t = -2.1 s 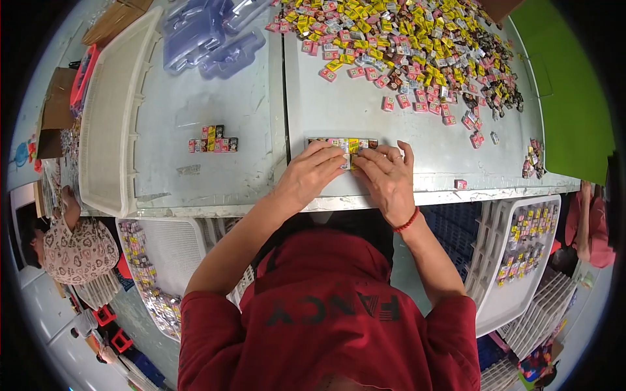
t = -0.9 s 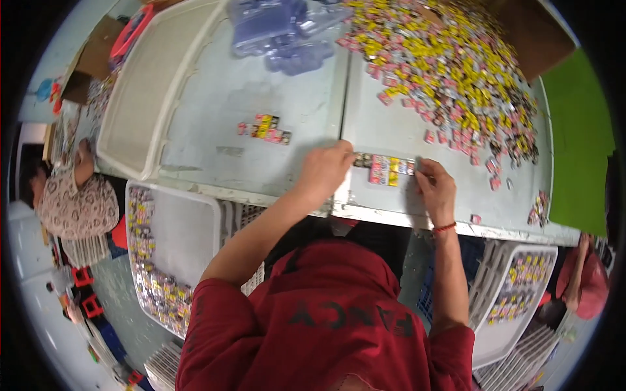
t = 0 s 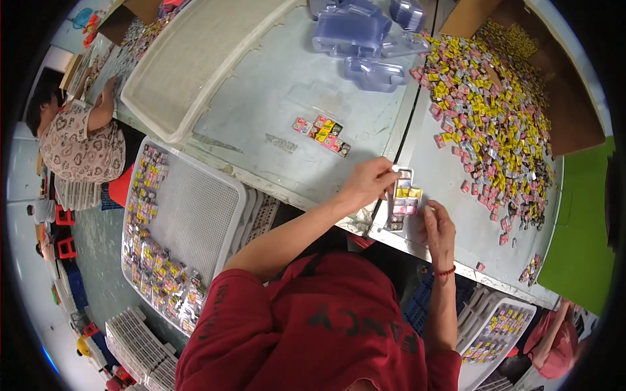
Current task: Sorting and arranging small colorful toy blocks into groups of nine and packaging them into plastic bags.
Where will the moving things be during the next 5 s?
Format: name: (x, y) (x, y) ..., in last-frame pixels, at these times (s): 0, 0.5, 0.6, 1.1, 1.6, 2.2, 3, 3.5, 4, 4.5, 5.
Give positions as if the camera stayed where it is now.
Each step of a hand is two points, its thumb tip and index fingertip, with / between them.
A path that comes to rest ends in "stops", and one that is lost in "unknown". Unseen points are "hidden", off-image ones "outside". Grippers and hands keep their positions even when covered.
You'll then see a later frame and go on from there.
clear tray filled with colorful blocks: (404, 199) (350, 156) (327, 141) (314, 144) (315, 129) (336, 130) stops
clear plastic blister tray: hidden hidden hidden hidden hidden hidden (371, 70) (385, 72) (418, 213) stops
left hand: (397, 175)/(394, 178) (323, 141)/(328, 143) (304, 137)/(310, 137) (287, 151)/(293, 151) (288, 133)/(294, 141) (352, 106)/(351, 98) (369, 84)/(367, 76) (387, 76)/(382, 72) (416, 226)/(423, 215) (432, 177)/(443, 171) (437, 182)/(439, 170)
right hand: (425, 209)/(427, 201) (387, 180)/(385, 169) (379, 166)/(376, 155) (355, 173)/(351, 166) (351, 147)/(351, 143) (366, 170)/(369, 158) (369, 188)/(370, 179) (426, 181)/(434, 169) (459, 184)/(466, 169) (462, 202)/(472, 191) (459, 201)/(467, 191)

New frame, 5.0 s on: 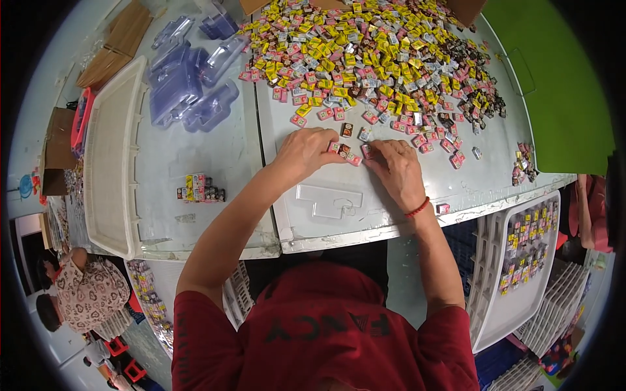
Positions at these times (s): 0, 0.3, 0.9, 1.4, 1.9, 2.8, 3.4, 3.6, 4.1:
brown toy block: (346, 129) (347, 129) (321, 147) hidden hidden (317, 151) (317, 151) (318, 149) hidden
pink toy block: (367, 152) (368, 151) (368, 151) (368, 151) (368, 151) (373, 154) (357, 143) (357, 143) (355, 150)
silver toy block: (365, 135) (364, 132) (383, 152) (383, 153) (384, 154) (383, 154) (367, 148) stops
yellow toy block: hidden hidden hidden hidden hidden (392, 111) (382, 150) (377, 150) hidden
left hand: (336, 155)/(331, 142) (352, 137)/(352, 125) (324, 157)/(326, 140) (336, 162)/(340, 147) (346, 162)/(349, 139) (379, 165)/(383, 143) (312, 165)/(313, 138) (318, 165)/(319, 137) (345, 167)/(349, 135)
right hand: (374, 156)/(375, 142) (369, 136)/(370, 121) (386, 162)/(385, 143) (353, 163)/(353, 154) (392, 140)/(396, 132) (391, 114)/(396, 103) (384, 159)/(385, 140) (377, 160)/(379, 135) (362, 162)/(361, 135)

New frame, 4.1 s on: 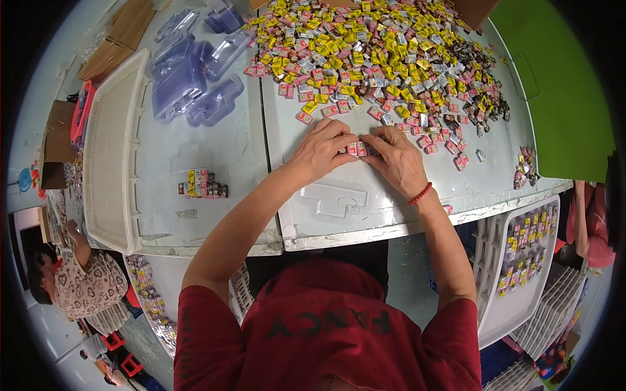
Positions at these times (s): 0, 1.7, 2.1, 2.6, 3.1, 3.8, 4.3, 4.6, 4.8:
brown toy block: (343, 149) (325, 192) (323, 192) (330, 188) stops
pink toy block: (352, 149) (335, 192) (332, 193) (340, 190) stops
pink toy block: (361, 149) (344, 193) (341, 195) (349, 191) stops
silver toy block: (371, 150) hidden (350, 196) (358, 192) stops
black toy block: hidden hidden hidden hidden hidden hidden (453, 124) (442, 126) (343, 171)
left hand: (350, 165)/(355, 134) (323, 199)/(328, 188) (321, 201)/(320, 187) (322, 217)/(319, 177) (315, 197)/(315, 182) (299, 165)/(298, 151) (296, 165)/(296, 154) (303, 158)/(302, 148) (306, 162)/(304, 150)
right hand: (367, 161)/(367, 134) (351, 200)/(348, 183) (355, 210)/(356, 189) (380, 211)/(386, 186) (374, 210)/(379, 188) (397, 194)/(402, 177) (452, 127)/(459, 120) (443, 134)/(446, 122) (352, 172)/(352, 160)

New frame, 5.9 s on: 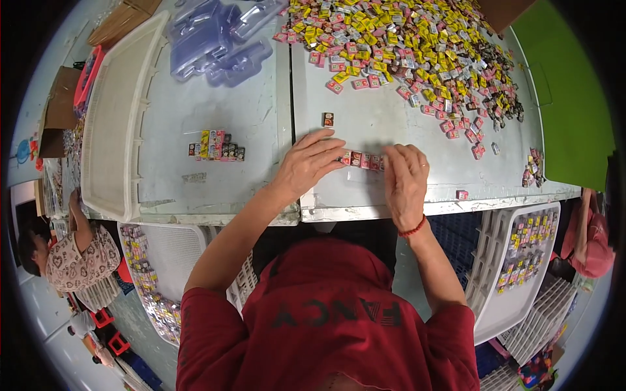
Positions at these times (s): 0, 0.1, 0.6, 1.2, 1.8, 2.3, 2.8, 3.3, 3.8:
brown toy block: (328, 119) (328, 119) (328, 119) (328, 119) (326, 106) (325, 95) hidden hidden hidden
pink toy block: (335, 87) (335, 87) (335, 87) (335, 87) (335, 87) (332, 89) (345, 127) (359, 172) hidden
yellow toy block: (340, 77) (340, 77) (340, 77) (340, 77) (340, 77) (341, 77) (343, 77) (373, 156) (374, 175)
left hand: (339, 167)/(342, 148) (337, 165)/(341, 151) (335, 163)/(340, 150) (342, 188)/(344, 153) (331, 137)/(332, 122) (328, 104)/(324, 89) (331, 98)/(329, 89) (354, 178)/(358, 165) (358, 180)/(364, 168)
right hand: (387, 161)/(386, 148) (384, 168)/(383, 153) (381, 171)/(382, 153) (369, 185)/(382, 154) (372, 123)/(378, 103) (343, 83)/(346, 75) (347, 80)/(347, 81) (376, 161)/(378, 146) (376, 185)/(379, 175)

